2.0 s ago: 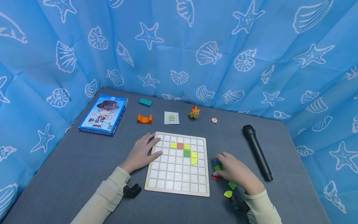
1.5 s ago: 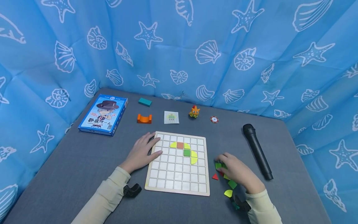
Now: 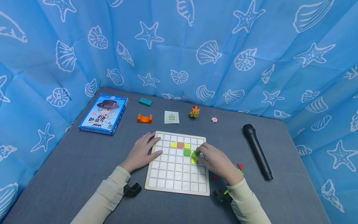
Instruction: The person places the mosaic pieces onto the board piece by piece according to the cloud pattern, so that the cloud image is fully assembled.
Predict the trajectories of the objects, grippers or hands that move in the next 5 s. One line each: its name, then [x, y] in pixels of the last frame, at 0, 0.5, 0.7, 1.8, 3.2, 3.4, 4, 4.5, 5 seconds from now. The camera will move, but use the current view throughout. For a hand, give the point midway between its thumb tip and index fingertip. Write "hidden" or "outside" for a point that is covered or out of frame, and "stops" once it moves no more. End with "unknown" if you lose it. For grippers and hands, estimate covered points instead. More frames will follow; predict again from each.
green square tile: [195, 154] [183, 152] [181, 152] stops
green square tile: hidden [227, 167] [227, 167] [227, 167] hidden hidden [224, 164] [225, 164] [222, 159]
right hand: [199, 157] [187, 154] [184, 154] [188, 152] [221, 164] [224, 164] [225, 163] [227, 165] [225, 160]

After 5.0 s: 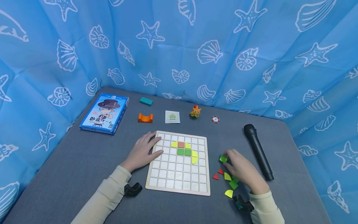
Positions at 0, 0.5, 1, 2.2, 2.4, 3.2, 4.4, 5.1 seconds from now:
green square tile: [223, 159] [208, 154] [190, 151] [173, 151] stops
green square tile: [236, 178] [236, 178] [236, 178] [236, 178] [236, 178] hidden [228, 170] [221, 162]
green square tile: [240, 173] [240, 173] [240, 173] [240, 173] [240, 173] hidden [229, 164] [222, 154]
yellow quarter-circle tile: [227, 177] [227, 177] [227, 177] [227, 177] [227, 177] hidden [221, 169] [217, 166]
red triangle tile: [221, 172] [221, 172] [221, 172] [221, 172] [221, 172] hidden [216, 169] [213, 169]
right hand: [226, 160] [211, 157] [196, 154] [177, 153] [177, 153] [203, 160] [228, 166] [225, 161]

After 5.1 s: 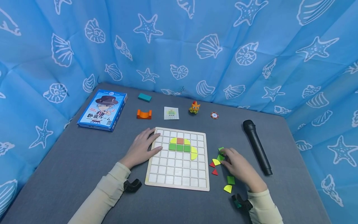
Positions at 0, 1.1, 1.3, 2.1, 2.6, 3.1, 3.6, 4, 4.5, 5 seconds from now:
green square tile: [220, 158] [215, 154] [208, 154] [189, 156] stops
right hand: [224, 157] [219, 157] [212, 156] [194, 159] [191, 159] [190, 159] [195, 155] [213, 148] [226, 153] [222, 153]

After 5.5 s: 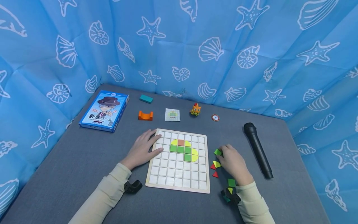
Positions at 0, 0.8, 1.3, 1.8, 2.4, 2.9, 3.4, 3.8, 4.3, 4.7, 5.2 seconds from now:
green square tile: [218, 152] [203, 149] [190, 153] [182, 156] stops
green square tile: [232, 182] [232, 182] [232, 182] [232, 182] [232, 182] [232, 182] [231, 182] [231, 182] [230, 177] [229, 175] [224, 168]
right hand: [221, 154] [207, 151] [194, 156] [186, 160] [183, 160] [185, 160] [211, 162] [233, 178] [234, 180] [232, 177] [227, 169]

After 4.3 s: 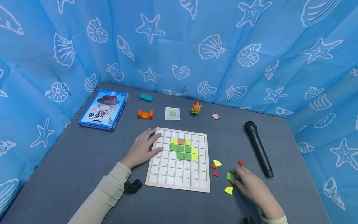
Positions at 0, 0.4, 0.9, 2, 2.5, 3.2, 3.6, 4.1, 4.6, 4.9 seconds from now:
green square tile: [230, 176] [229, 174] [224, 167] [180, 154] [173, 155] stops
right hand: [234, 179] [232, 177] [227, 169] [185, 158] [177, 158] [179, 156] [209, 155] [220, 162] [221, 159] [218, 159]

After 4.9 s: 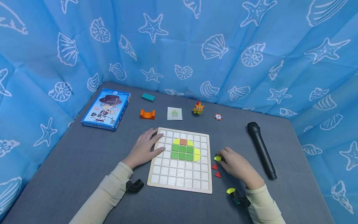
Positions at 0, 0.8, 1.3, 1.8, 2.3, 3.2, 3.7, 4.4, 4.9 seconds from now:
yellow quarter-circle tile: [218, 159] [185, 149] [168, 146] stops
yellow quarter-circle tile: [230, 190] [230, 190] [230, 190] [230, 190] [230, 190] [230, 190] [229, 191] [228, 179] [231, 182]
right hand: [221, 160] [188, 150] [172, 147] [171, 148] [171, 148] [214, 151] [230, 186] [228, 179] [232, 184]

